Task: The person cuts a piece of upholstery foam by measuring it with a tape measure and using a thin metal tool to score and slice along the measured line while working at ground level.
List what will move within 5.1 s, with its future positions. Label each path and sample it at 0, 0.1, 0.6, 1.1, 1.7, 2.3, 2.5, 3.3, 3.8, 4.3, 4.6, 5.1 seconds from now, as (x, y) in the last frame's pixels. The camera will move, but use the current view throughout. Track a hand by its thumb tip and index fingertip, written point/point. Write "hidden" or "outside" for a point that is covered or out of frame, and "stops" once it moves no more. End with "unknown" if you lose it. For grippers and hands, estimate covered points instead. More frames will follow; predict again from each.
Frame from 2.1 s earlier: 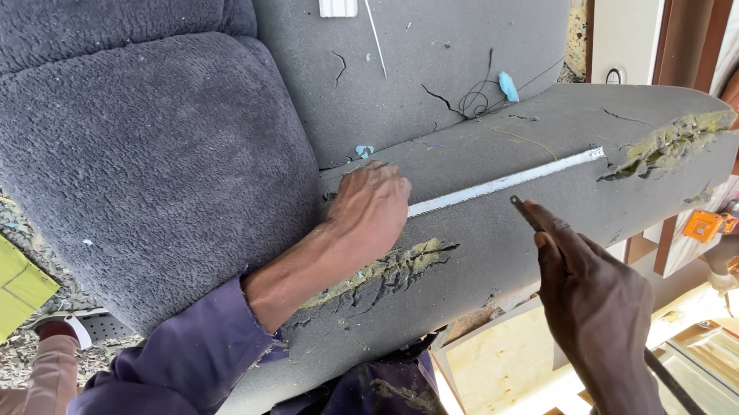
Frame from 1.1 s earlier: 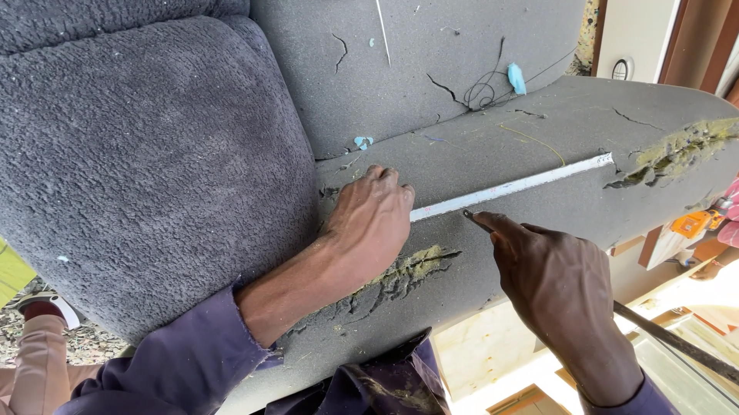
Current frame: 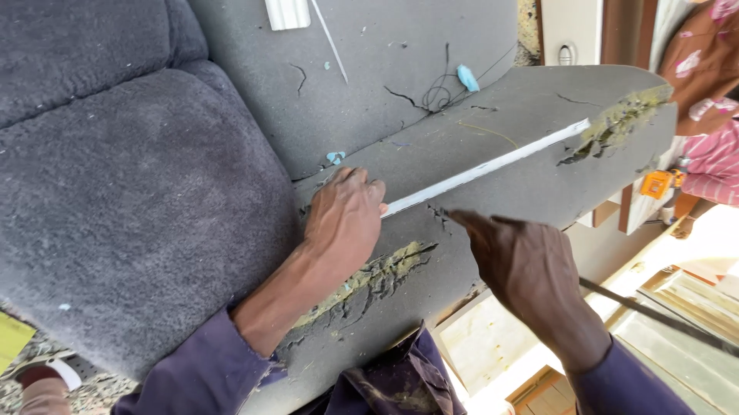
yellow tape measure: (468, 176) (465, 172) (434, 146) (448, 110) (438, 96) (418, 131) (404, 142) (400, 141) (394, 135) (386, 124) (389, 86) (372, 45)
thin metal saw blade: (583, 282) (573, 268) (594, 290) (552, 142) (551, 152) (552, 152) (554, 155) (553, 124) (472, 140) (477, 145) (470, 131) (475, 127)
left hand: (376, 202)/(367, 210) (376, 202)/(368, 206) (352, 181)/(346, 189) (373, 154)/(369, 165) (367, 117)/(370, 125) (322, 153)/(344, 154) (316, 177)/(337, 174) (322, 166)/(339, 168) (333, 155)/(341, 161) (331, 131)/(344, 145) (331, 117)/(340, 126) (310, 99)/(325, 108)
right hand: (474, 230)/(455, 214) (474, 222)/(454, 210) (506, 228)/(496, 194) (560, 154)/(552, 168) (557, 157)/(544, 172) (559, 152)/(545, 176) (558, 157)/(546, 180) (552, 145)/(547, 134) (396, 138)/(386, 138) (404, 145)/(401, 150) (390, 135)/(390, 145) (396, 137)/(395, 141)

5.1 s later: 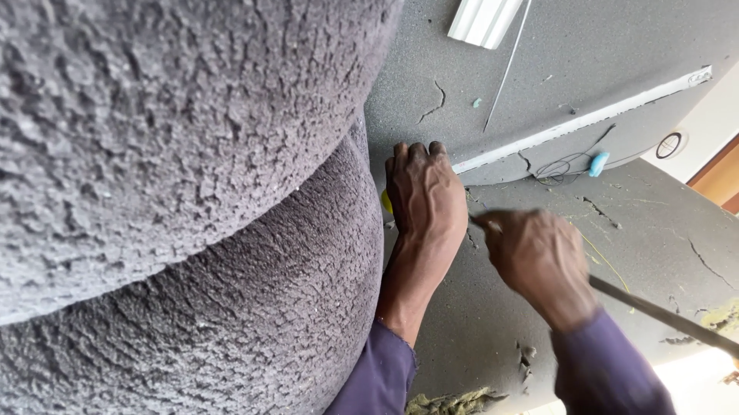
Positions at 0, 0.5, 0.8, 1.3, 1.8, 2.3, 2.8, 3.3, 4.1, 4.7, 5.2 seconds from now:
yellow tape measure: (548, 134) (555, 139) (553, 150) (558, 181) (547, 288) outside outside outside outside outside outside
thin metal saw blade: (606, 288) (620, 295) (630, 311) outside outside (564, 272) (580, 274) (605, 290) outside outside outside
left hand: (431, 156)/(437, 162) (435, 156)/(439, 165) (437, 151)/(438, 163) (439, 217)/(445, 212) (520, 290)/(521, 295) (553, 235)/(567, 237) (561, 244)/(582, 269) (567, 218)/(590, 217) outside outside outside
right hand: (499, 233)/(490, 226) (505, 239)/(491, 230) (507, 260)/(489, 250) outside outside (493, 232)/(491, 225) (488, 229)/(490, 227) (507, 256)/(490, 249) outside outside outside

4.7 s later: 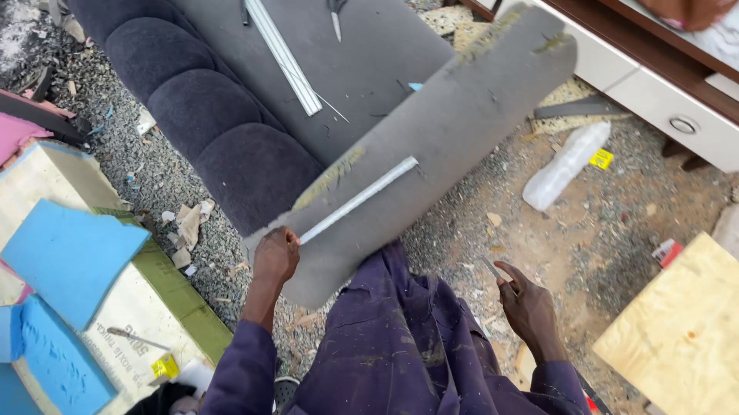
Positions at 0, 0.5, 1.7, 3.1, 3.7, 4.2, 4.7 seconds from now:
yellow tape measure: (346, 209) (357, 214) (363, 254) (230, 253) (219, 261) (214, 268) (220, 272)
thin metal saw blade: (543, 334) (569, 392) (444, 355) (225, 256) (242, 253) (249, 259) (253, 258)
grey foam offcut strip: hidden hidden (274, 318) (276, 285) (257, 289) (253, 295) (260, 295)
left hand: (297, 240)/(296, 245) (308, 253)/(307, 253) (344, 306)/(339, 302) (239, 250)/(237, 247) (226, 257)/(228, 256) (220, 262)/(222, 261) (226, 267)/(227, 265)
right hand: (502, 279)/(497, 262) (564, 389)/(556, 366) (437, 357)/(438, 335) (252, 288)/(263, 289) (261, 282)/(274, 281) (269, 294)/(282, 296) (276, 297)/(286, 299)

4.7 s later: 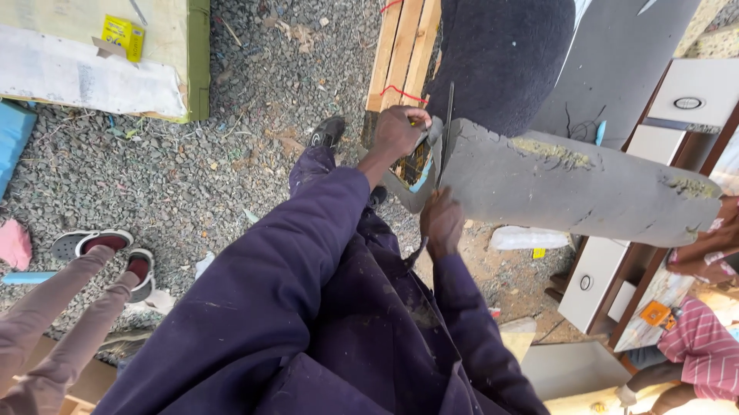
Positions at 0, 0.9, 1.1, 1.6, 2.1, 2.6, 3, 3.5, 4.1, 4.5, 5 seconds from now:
yellow tape measure: (415, 122) (377, 114) (418, 167) (420, 184) (419, 181) (412, 181) (409, 180) (367, 149) (463, 220) (553, 262) (546, 215)
thin metal saw blade: (446, 144) (421, 210) (433, 186) (432, 171) (424, 192) (414, 213) (407, 220) (409, 260) (513, 246) (595, 232) (639, 199)
grey foam offcut strip: (424, 184) (392, 168) (416, 190) (419, 200) (418, 200) (415, 199) (414, 195) hidden hidden hidden hidden
left hand: (429, 129)/(431, 128) (383, 120)/(386, 125) (422, 174)/(423, 177) (434, 189)/(430, 188) (431, 189)/(427, 187) (427, 186)/(422, 185) (423, 181)/(418, 181) (384, 150)/(370, 155) (508, 215)/(481, 210) (585, 251)/(558, 241) (503, 213)/(497, 207)
right hand: (433, 200)/(432, 206) (413, 240)/(415, 244) (419, 231)/(419, 233) (416, 221)/(421, 218) (406, 230)/(414, 228) (395, 240)/(404, 244) (390, 252)/(401, 248) (418, 290)/(415, 287) (492, 277)/(485, 277) (560, 266)/(553, 255) (599, 222)/(598, 220)

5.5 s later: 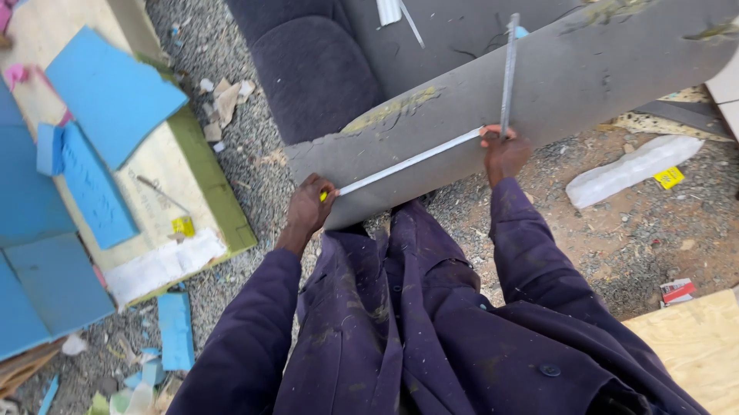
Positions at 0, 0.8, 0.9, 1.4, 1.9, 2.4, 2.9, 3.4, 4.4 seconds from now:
yellow tape measure: (398, 166) (389, 165) (390, 164) (392, 166) (382, 169) (380, 169) (381, 168) (359, 146) (357, 112)
thin metal saw blade: (508, 83) (411, 230) (409, 226) (401, 212) (394, 192) (382, 194) (384, 203) (376, 202) (400, 192)
left hand: (336, 192)/(331, 195) (328, 187)/(322, 192) (328, 187)/(322, 192) (330, 188)/(323, 192) (333, 187)/(325, 189) (331, 187)/(324, 188) (329, 185)/(321, 187) (310, 172)/(302, 175) (301, 141)/(294, 147)
right hand: (486, 136)/(484, 131) (421, 258)/(420, 260) (415, 256)/(419, 260) (404, 225)/(403, 212) (403, 213)/(402, 193) (389, 215)/(388, 196) (391, 225)/(390, 206) (381, 219)/(377, 200) (410, 212)/(407, 192)

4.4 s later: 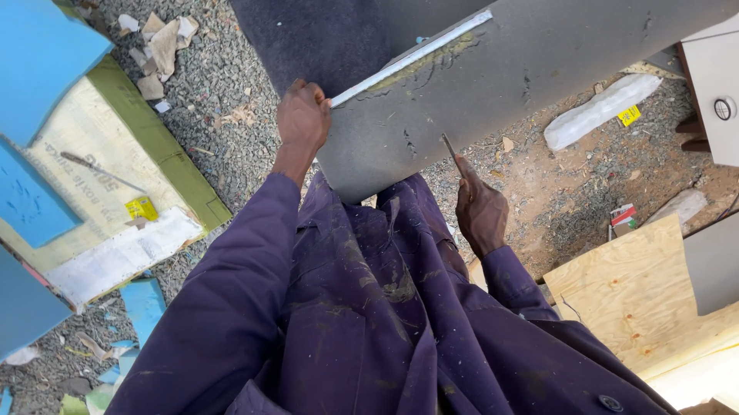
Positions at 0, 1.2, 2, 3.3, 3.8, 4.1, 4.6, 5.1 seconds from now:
yellow tape measure: (398, 65) (402, 65) (354, 90) (354, 80) (360, 73) (371, 64) (388, 55) (397, 54)
thin metal saw blade: (456, 160) (390, 105) (390, 103) (384, 91) (421, 123) (432, 134) (434, 136) (444, 171)
right hand: (469, 182)/(463, 160) (405, 118)/(394, 97) (408, 128)/(400, 101) (402, 109)/(390, 86) (400, 105)/(389, 87) (404, 113)/(392, 95) (405, 113)/(394, 104) (423, 157)/(412, 138)

